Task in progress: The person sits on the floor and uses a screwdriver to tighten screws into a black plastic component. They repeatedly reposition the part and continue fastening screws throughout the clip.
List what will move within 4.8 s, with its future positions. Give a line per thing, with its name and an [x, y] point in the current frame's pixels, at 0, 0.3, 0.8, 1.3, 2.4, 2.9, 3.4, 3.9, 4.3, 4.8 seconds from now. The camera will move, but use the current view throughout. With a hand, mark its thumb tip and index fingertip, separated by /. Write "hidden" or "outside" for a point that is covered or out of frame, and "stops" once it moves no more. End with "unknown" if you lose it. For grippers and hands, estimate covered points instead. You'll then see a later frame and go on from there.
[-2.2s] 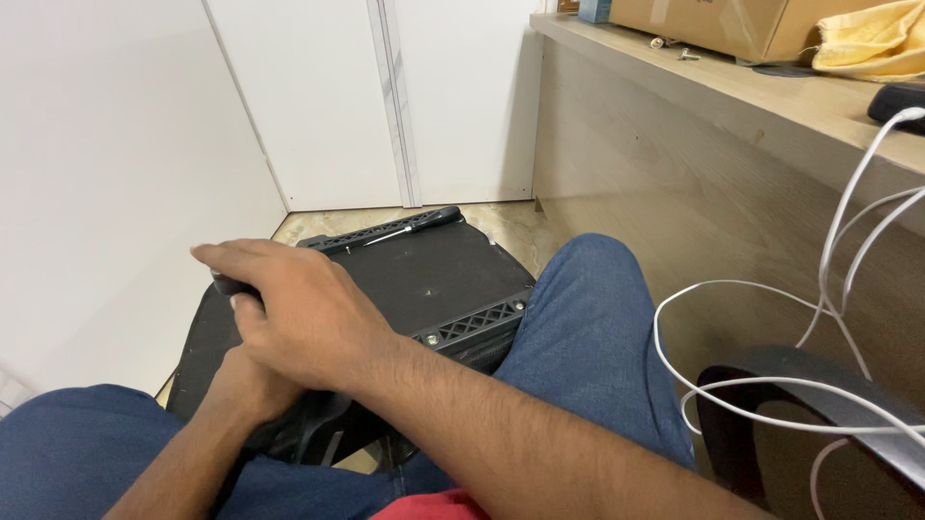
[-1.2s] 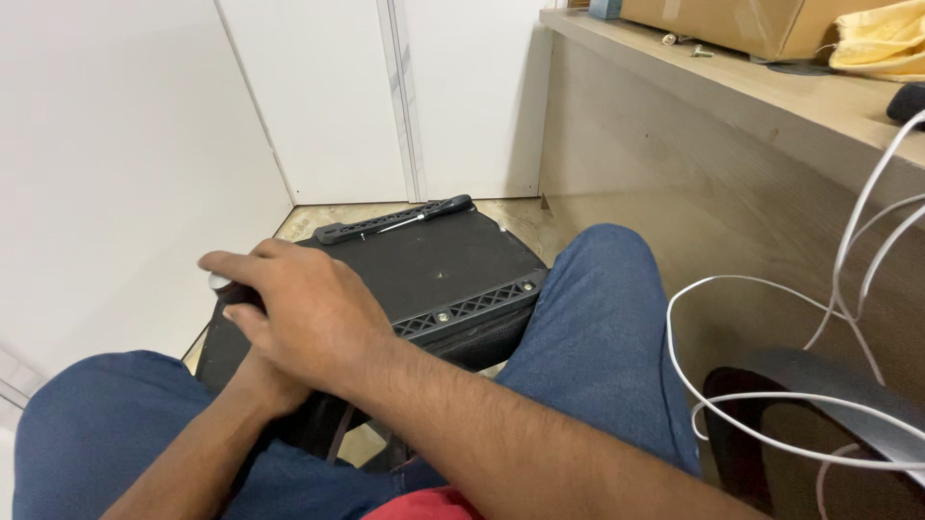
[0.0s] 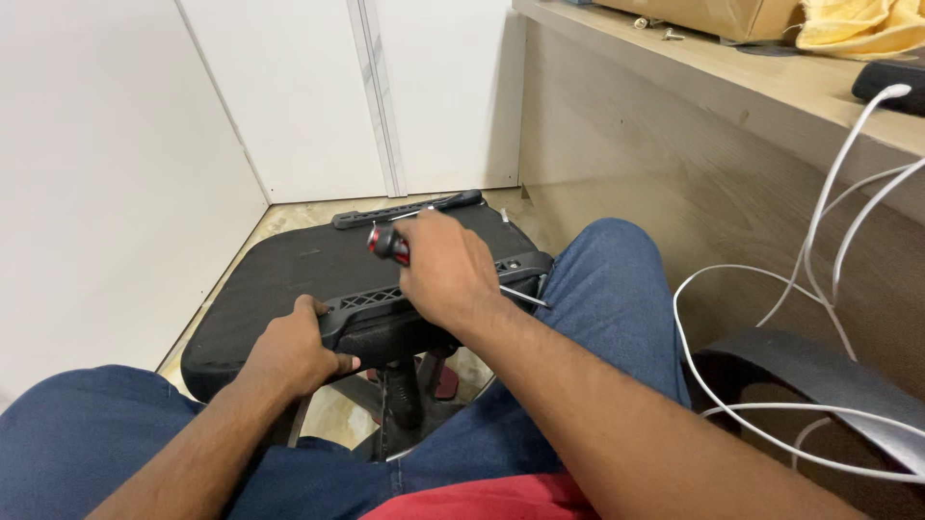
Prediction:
red and black screwdriver: [419, 257] [461, 312] [460, 312] [467, 326] [468, 328] [471, 328] [467, 337] [461, 338] [387, 245] [402, 256]
black chair seat with plastic brackets: [361, 274] [358, 268] [372, 264] [375, 280] [373, 288] [381, 283] [391, 279] [372, 287] [342, 297] [352, 299]
left hand: [355, 363]/[314, 311] [348, 373]/[317, 316] [341, 372]/[316, 325] [335, 407]/[318, 354] [346, 411]/[326, 338] [350, 402]/[356, 341] [350, 434]/[348, 351] [332, 439]/[340, 366] [305, 380]/[317, 359] [293, 381]/[309, 358]
right hand: [411, 267]/[402, 242] [439, 329]/[405, 281] [430, 329]/[413, 292] [435, 342]/[426, 321] [441, 353]/[412, 327] [443, 354]/[430, 336] [444, 366]/[438, 357] [442, 364]/[431, 355] [369, 254]/[376, 237] [408, 219]/[404, 214]

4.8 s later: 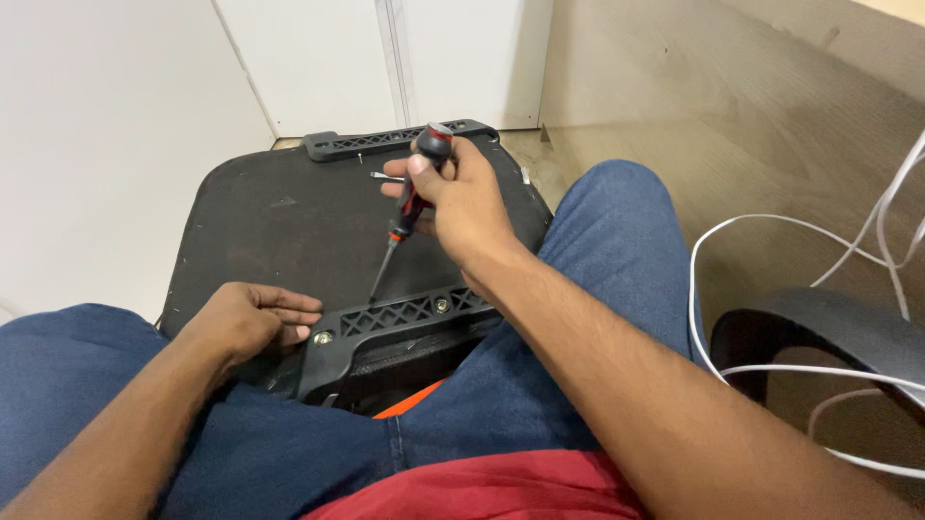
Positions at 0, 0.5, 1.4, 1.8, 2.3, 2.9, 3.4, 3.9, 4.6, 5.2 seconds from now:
red and black screwdriver: [410, 202] [338, 236] [307, 244] [280, 250] [246, 246] [241, 234] [237, 225] [222, 231] [207, 249] [191, 250]
left hand: [298, 332]/[315, 309] [305, 335]/[317, 310] [305, 334]/[315, 307] [304, 328]/[315, 307] [306, 327]/[307, 310] [303, 336]/[309, 320] [300, 336]/[313, 318] [304, 339]/[310, 319] [320, 309]/[323, 299] [321, 303]/[329, 280]
right hand: [417, 159]/[413, 154] [327, 199]/[325, 181] [284, 223]/[280, 192] [246, 246]/[211, 168] [219, 262]/[181, 172] [216, 236]/[190, 188] [203, 239]/[199, 201] [194, 238]/[169, 202] [186, 255]/[157, 229] [184, 253]/[172, 222]

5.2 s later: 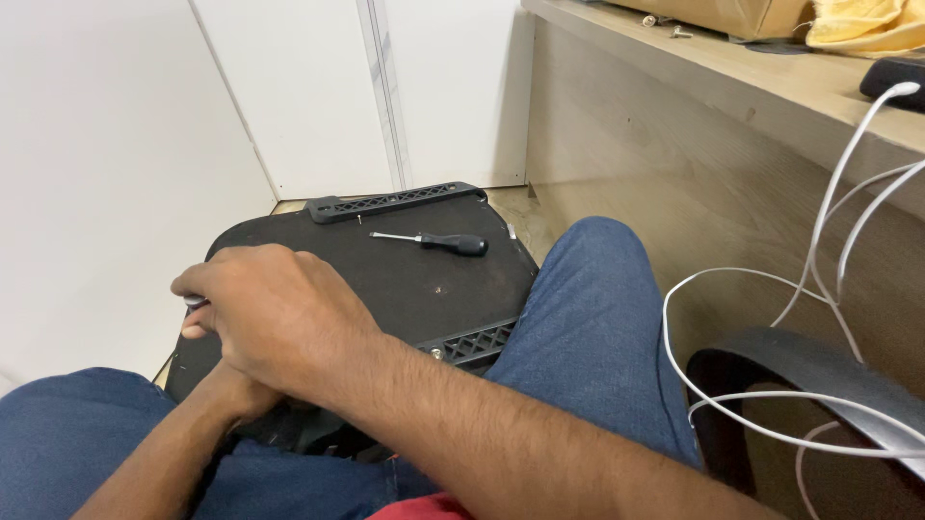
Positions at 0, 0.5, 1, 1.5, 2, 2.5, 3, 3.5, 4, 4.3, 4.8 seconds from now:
red and black screwdriver: [205, 308] [220, 300] [250, 286] [216, 295] [228, 288] [247, 285] [232, 285] [271, 292] [236, 295] [257, 299] [434, 251]
left hand: [320, 352]/[328, 329] [329, 356]/[336, 319] [320, 383]/[321, 344] [331, 371]/[340, 330] [329, 373]/[339, 332] [325, 381]/[333, 341] [323, 399]/[321, 376] [315, 397]/[316, 379] [331, 355]/[339, 309] [314, 392]/[314, 361] [318, 370]/[321, 343]
right hand: [200, 312]/[190, 284] [204, 307]/[199, 289] [222, 310]/[242, 261] [194, 313]/[181, 284] [207, 305]/[204, 278] [225, 312]/[242, 264] [211, 302]/[200, 276] [224, 299]/[260, 259] [222, 315]/[197, 272] [236, 319]/[244, 268] [447, 218]/[453, 181]

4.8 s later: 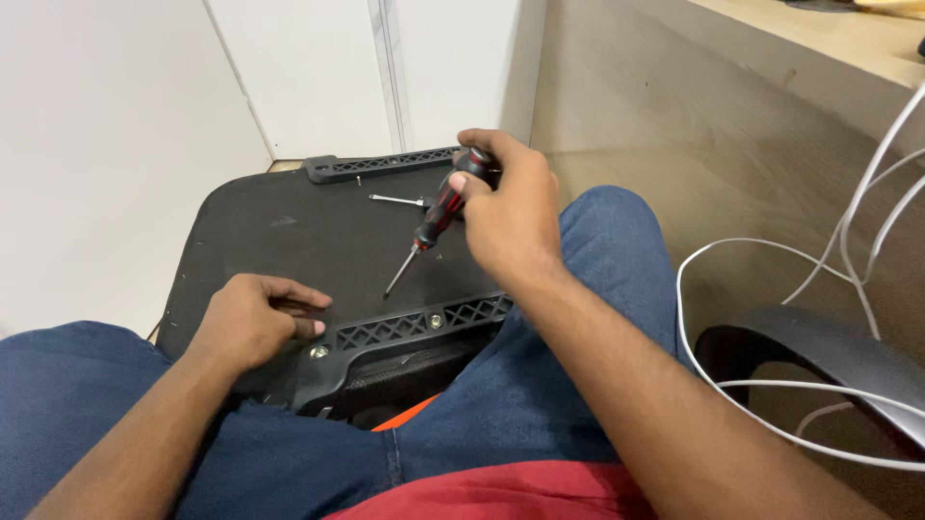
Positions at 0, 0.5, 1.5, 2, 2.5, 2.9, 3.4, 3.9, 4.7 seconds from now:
red and black screwdriver: [439, 214] [503, 230] [486, 234] [448, 234] [448, 235] [446, 234] [438, 236] [438, 239] [448, 239]
left hand: [317, 334]/[320, 308] [393, 380]/[408, 312] [399, 394]/[432, 312] [400, 395]/[423, 297] [425, 370]/[428, 303] [439, 317]/[431, 311] [439, 317]/[428, 319] [443, 321]/[433, 317] [443, 323]/[427, 326]
right hand: [455, 180]/[461, 140] [524, 202]/[528, 165] [502, 200]/[504, 162] [444, 205]/[448, 163] [443, 208]/[432, 173] [420, 189]/[423, 168] [413, 188]/[394, 177] [401, 201]/[402, 168] [440, 206]/[419, 172]

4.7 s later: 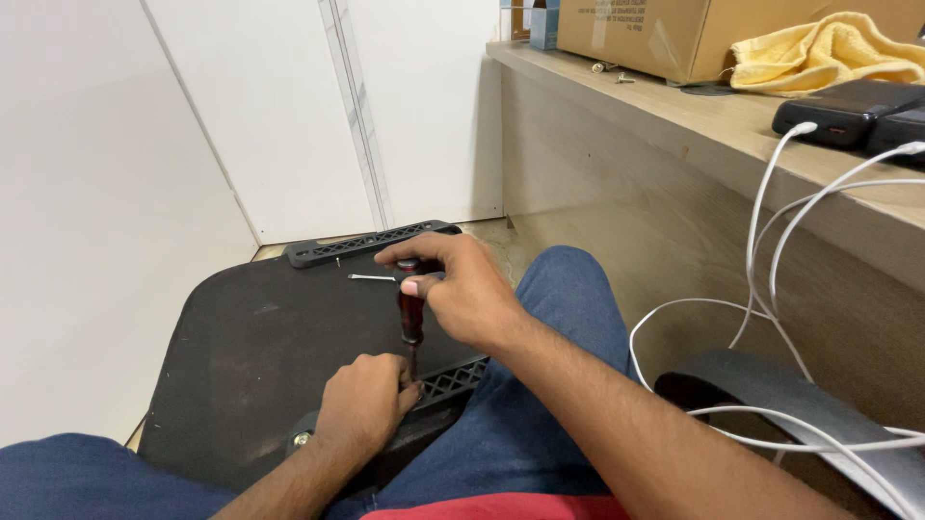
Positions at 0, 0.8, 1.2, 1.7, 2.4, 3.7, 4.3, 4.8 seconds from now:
red and black screwdriver: [412, 313] [388, 314] [406, 315] [406, 317] [409, 311] [403, 310] [418, 307] [413, 304]
left hand: [418, 390]/[403, 394] [420, 391]/[406, 385] [420, 392]/[411, 384] [421, 391]/[404, 366] [400, 412]/[394, 372] [410, 351]/[419, 325] [406, 362]/[407, 338] [408, 367]/[396, 334]
right hand: [403, 285]/[382, 257] [379, 287]/[360, 253] [389, 283]/[385, 254] [381, 285]/[379, 255] [407, 278]/[387, 245] [407, 298]/[399, 238] [400, 351]/[414, 329] [400, 355]/[420, 330]

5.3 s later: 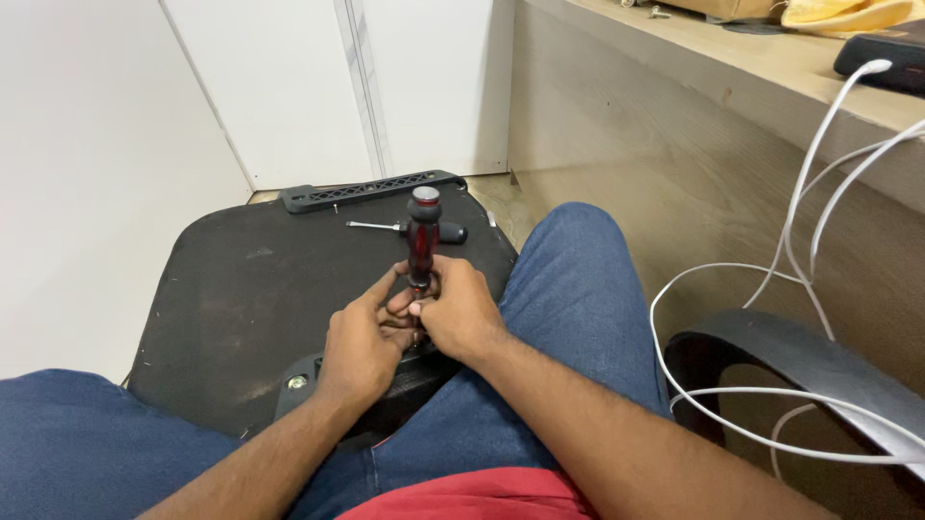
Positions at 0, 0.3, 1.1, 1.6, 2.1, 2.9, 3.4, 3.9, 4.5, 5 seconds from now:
red and black screwdriver: [421, 256] [427, 257] [385, 264] [386, 255] [384, 257] [382, 247] [395, 250] [385, 260] [393, 264] [391, 256]
left hand: [408, 336]/[394, 265] [407, 334]/[379, 256] [402, 330]/[395, 291] [403, 333]/[392, 272] [402, 332]/[393, 275] [412, 337]/[398, 291] [409, 343]/[402, 288] [414, 341]/[402, 307] [412, 343]/[399, 268] [411, 340]/[399, 299]
right hand: [412, 302]/[402, 268] [402, 314]/[411, 277] [391, 318]/[406, 297] [407, 306]/[406, 304] [396, 314]/[406, 296] [382, 296]/[399, 263] [378, 223]/[379, 170] [377, 211]/[354, 196] [370, 216]/[363, 196] [360, 223]/[350, 201]

